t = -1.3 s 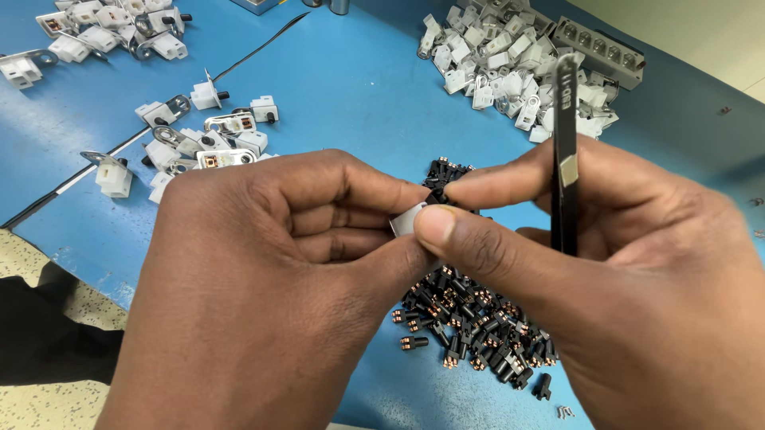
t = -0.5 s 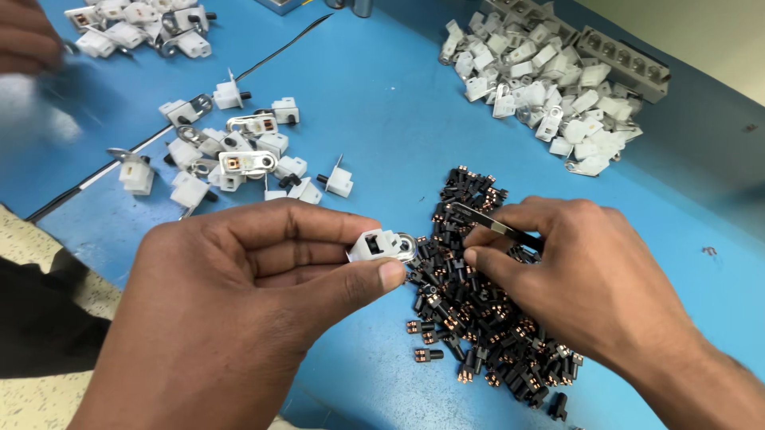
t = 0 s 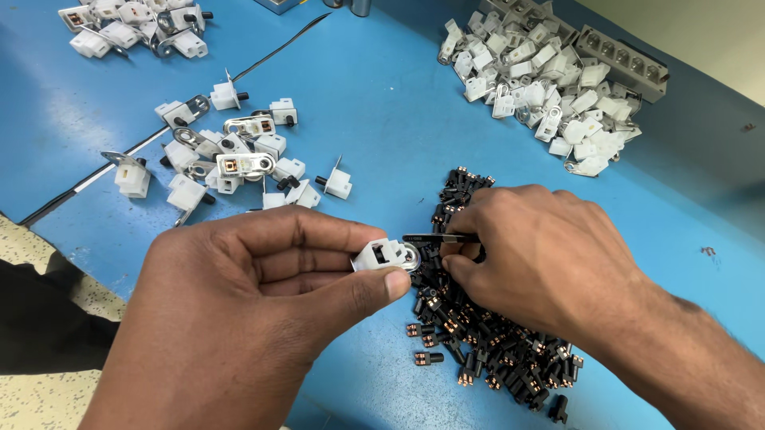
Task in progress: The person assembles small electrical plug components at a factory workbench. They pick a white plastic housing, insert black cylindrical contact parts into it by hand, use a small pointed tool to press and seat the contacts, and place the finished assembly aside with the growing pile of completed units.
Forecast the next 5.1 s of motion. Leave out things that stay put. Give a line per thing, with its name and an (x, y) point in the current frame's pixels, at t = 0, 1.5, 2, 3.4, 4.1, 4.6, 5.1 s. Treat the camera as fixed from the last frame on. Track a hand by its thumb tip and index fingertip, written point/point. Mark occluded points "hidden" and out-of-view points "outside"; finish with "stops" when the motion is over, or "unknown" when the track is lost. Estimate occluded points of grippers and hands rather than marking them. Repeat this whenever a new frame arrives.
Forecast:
black ESD tweezers: (452, 239) (563, 162) (577, 143) (607, 163) (534, 154) (577, 144) (571, 136)
white plastic housing with metal tab: (385, 256) (413, 194) (408, 171) (416, 183) (424, 224) (460, 242) (439, 256)
black contact with copper tips: hidden hidden hidden (432, 171) (448, 205) (460, 232) hidden
left hand: (374, 286)/(352, 262) (422, 192)/(416, 161) (423, 169)/(403, 143) (423, 190)/(410, 162) (436, 242)/(420, 217) (466, 277)/(443, 246) (440, 277)/(430, 258)
right hand: (461, 262)/(474, 260) (453, 195)/(453, 208) (451, 182)/(455, 182) (467, 199)/(490, 177) (490, 194)/(483, 174) (674, 31)/(535, 15) (541, 67)/(516, 77)

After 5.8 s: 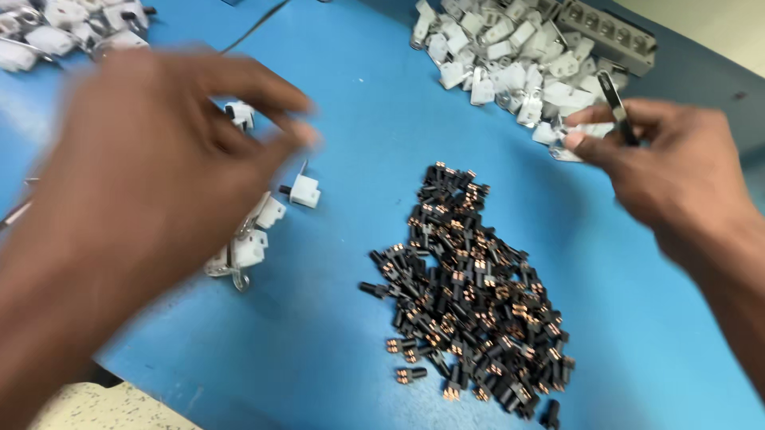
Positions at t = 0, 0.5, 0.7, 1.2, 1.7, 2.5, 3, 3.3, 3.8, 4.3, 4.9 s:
black ESD tweezers: (618, 111) (414, 236) (387, 244) (513, 225) (520, 324) (673, 289) (646, 146) (524, 361) (411, 320) (642, 427) outside
white plastic housing with metal tab: (571, 143) (294, 349) (283, 382) outside outside outside outside (303, 422) stops
white plastic housing with metal tab: hidden hidden hidden hidden hidden hidden (584, 158) outside outside outside outside
black contact with copper tips: hidden (372, 285) (379, 267) (421, 324) outside hidden hidden hidden hidden hidden hidden
black contact with copper tips: hidden hidden hidden hidden hidden hidden hidden hidden (401, 350) outside outside
left hand: (299, 162)/(291, 132) (322, 354)/(319, 333) (334, 371)/(320, 330) (423, 413)/(399, 395) outside/(479, 429) (514, 428)/(491, 402) (403, 255)/(372, 213) outside outside outside outside
right hand: (567, 141)/(578, 129) (373, 279)/(376, 241) (398, 276)/(403, 257) (457, 318)/(468, 316) (510, 350)/(497, 359) (703, 261)/(671, 241) (583, 176)/(605, 175) (492, 426)/(478, 390) (416, 365)/(415, 330) outside/(539, 428) outside/(746, 403)

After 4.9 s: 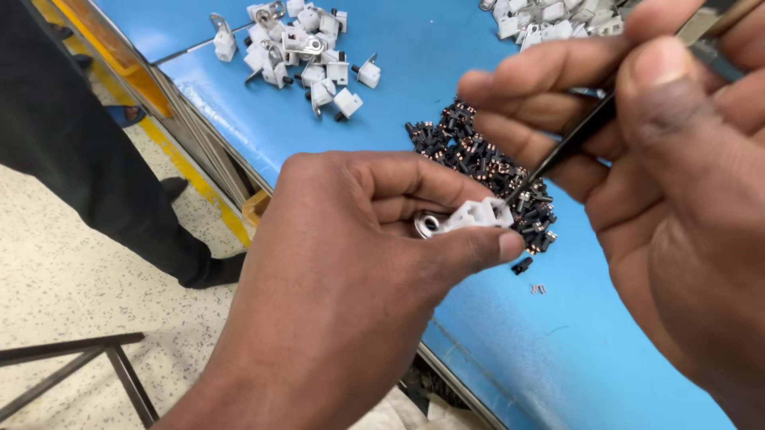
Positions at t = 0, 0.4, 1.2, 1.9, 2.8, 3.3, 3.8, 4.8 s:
black ESD tweezers: (598, 117) (657, 105) (470, 192) (542, 132) (589, 184) (621, 198) (607, 100) (596, 115)
white plastic housing with metal tab: (476, 217) (448, 178) (364, 115) stops
white plastic housing with metal tab: hidden hidden (438, 230) (415, 213) (463, 230) (471, 236) (480, 179) (491, 198)
black contact with copper tips: hidden hidden hidden (449, 194) (476, 226) (483, 200) (490, 177) hidden
left hand: (508, 248)/(486, 228) (501, 181)/(483, 188) (461, 235)/(444, 224) (447, 234)/(432, 227) (498, 254)/(466, 243) (505, 259)/(495, 231) (503, 201)/(480, 189) (505, 228)/(485, 217)
right hand: (685, 65)/(597, 73) (671, 80)/(669, 69) (462, 204)/(468, 254) (486, 176)/(478, 174) (551, 84)/(533, 88) (549, 125)/(551, 122) (586, 134)/(573, 134) (683, 9)/(567, 60)

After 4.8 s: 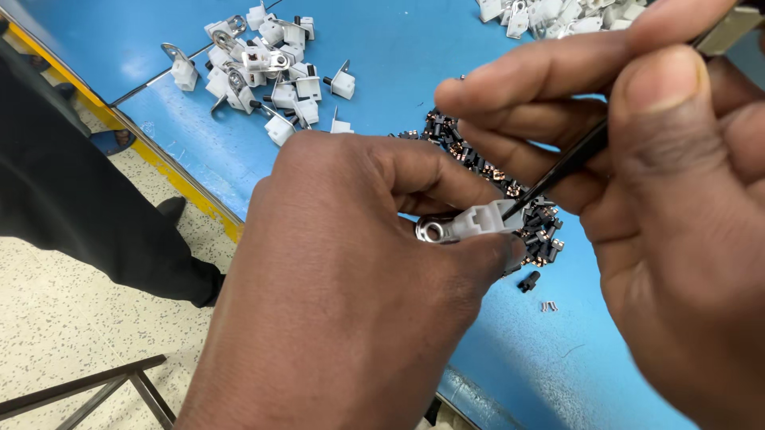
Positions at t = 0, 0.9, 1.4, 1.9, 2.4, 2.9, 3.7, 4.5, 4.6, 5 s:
black ESD tweezers: (592, 141) (635, 73) (640, 95) (646, 127) (396, 142) (550, 85) (553, 234) (641, 119) (625, 120) (571, 113)
white plastic housing with metal tab: hidden hidden (614, 41) (543, 159) (326, 261) (365, 228) (441, 246) (482, 209) (467, 206) (463, 205)
black contact with copper tips: hidden hidden hidden hidden hidden (420, 139) (466, 242) (503, 193) (492, 192) (485, 195)
left hand: (501, 257)/(478, 241) (381, 109)/(389, 75) (435, 255)/(445, 236) (459, 257)/(432, 217) (344, 280)/(330, 258) (396, 251)/(372, 221) (458, 263)/(437, 244) (509, 240)/(491, 228) (493, 238)/(471, 223) (477, 239)/(458, 222)
right hand: (694, 15)/(550, 69) (604, 84)/(625, 104) (603, 61)/(628, 84) (576, 150)/(568, 161) (394, 183)/(402, 161) (446, 139)/(439, 117) (505, 231)/(480, 189) (750, 50)/(635, 81) (738, 4)/(594, 35) (646, 23)/(546, 68)

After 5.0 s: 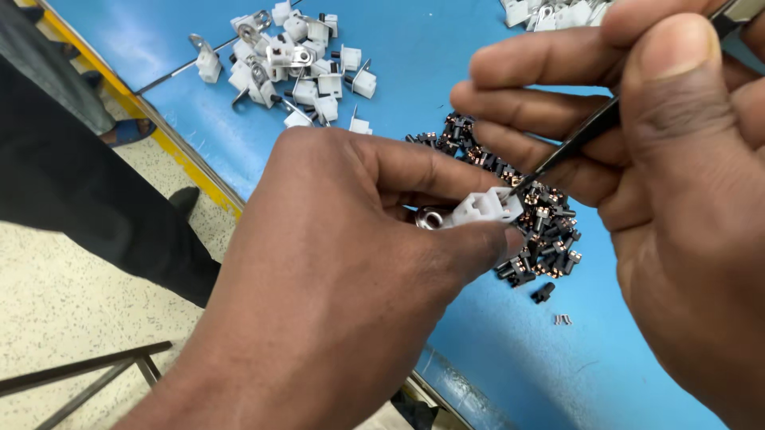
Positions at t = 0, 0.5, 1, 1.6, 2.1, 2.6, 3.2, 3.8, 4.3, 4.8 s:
black ESD tweezers: (600, 122) (671, 55) (643, 95) (652, 126) (577, 272) (648, 287) (639, 277) (647, 260) (628, 289) (638, 241)
white plastic housing with metal tab: (483, 209) (337, 102) (325, 84) hidden hidden hidden hidden hidden hidden hidden
white plastic housing with metal tab: hidden hidden hidden (579, 132) (449, 342) (482, 312) (459, 315) (462, 311) (477, 316) (476, 283)
black contact with copper tips: (544, 293) (544, 293) (544, 293) (544, 293) (542, 297) (560, 283) (549, 301) (564, 290) (578, 301) (559, 298)
left hand: (494, 245)/(474, 226) (337, 125)/(353, 86) (407, 180)/(406, 136) (465, 270)/(441, 220) (479, 362)/(460, 340) (549, 320)/(548, 320) (525, 328)/(519, 324) (575, 330)/(564, 303) (524, 329)/(526, 287) (513, 308)/(522, 273)
right hand: (687, 33)/(576, 75) (642, 64)/(636, 74) (600, 117)/(609, 128) (601, 186)/(587, 176) (527, 296)/(542, 274) (607, 290)/(564, 294) (586, 276)/(583, 269) (604, 262)/(551, 275) (591, 316)/(607, 315) (558, 276)/(563, 269)

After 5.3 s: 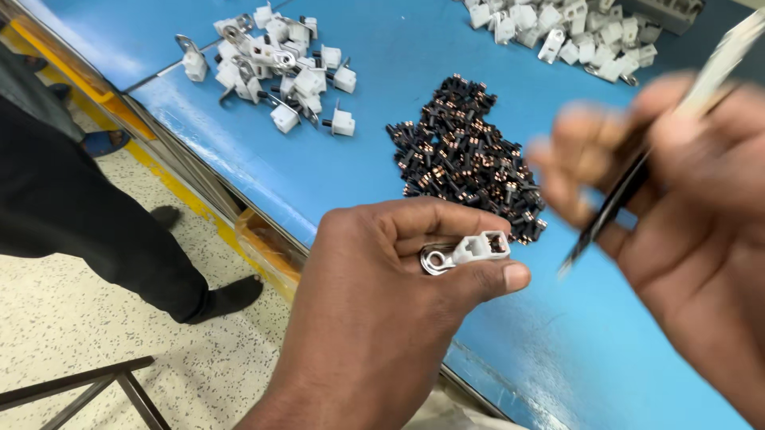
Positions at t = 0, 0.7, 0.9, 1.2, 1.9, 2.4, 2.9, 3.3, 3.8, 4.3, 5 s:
black ESD tweezers: (646, 167) (649, 189) (682, 91) (658, 64) (508, 223) (504, 135) (512, 187) (586, 112) (605, 153) (521, 19) (421, 165)
white plastic housing with metal tab: (478, 248) (489, 250) (425, 205) (307, 73) hidden hidden hidden hidden hidden hidden hidden
white plastic housing with metal tab: hidden hidden hidden hidden (398, 256) (390, 250) (438, 236) (472, 218) (461, 219) (324, 121) (329, 115)
white plastic housing with metal tab: hidden hidden hidden hidden hidden hidden hidden hidden hidden (504, 28) (359, 263)
black contact with copper tips: hidden hidden hidden hidden hidden (432, 177) (453, 232) (479, 212) hidden hidden hidden
left hand: (512, 282)/(500, 251) (522, 281)/(505, 262) (449, 222)/(440, 209) (329, 93)/(317, 53) (425, 259)/(407, 246) (419, 263)/(398, 258) (466, 250)/(452, 243) (494, 246)/(464, 237) (488, 231)/(487, 214) (335, 112)/(317, 90) (366, 278)/(354, 273)
right hand: (671, 125)/(632, 119) (560, 144)/(556, 136) (667, 92)/(663, 80) (624, 88)/(641, 85) (482, 265)/(487, 265) (458, 165)/(451, 160) (490, 221)/(497, 210) (670, 5)/(616, 6) (556, 75)/(524, 109) (493, 35)/(525, 35) (411, 197)/(416, 171)

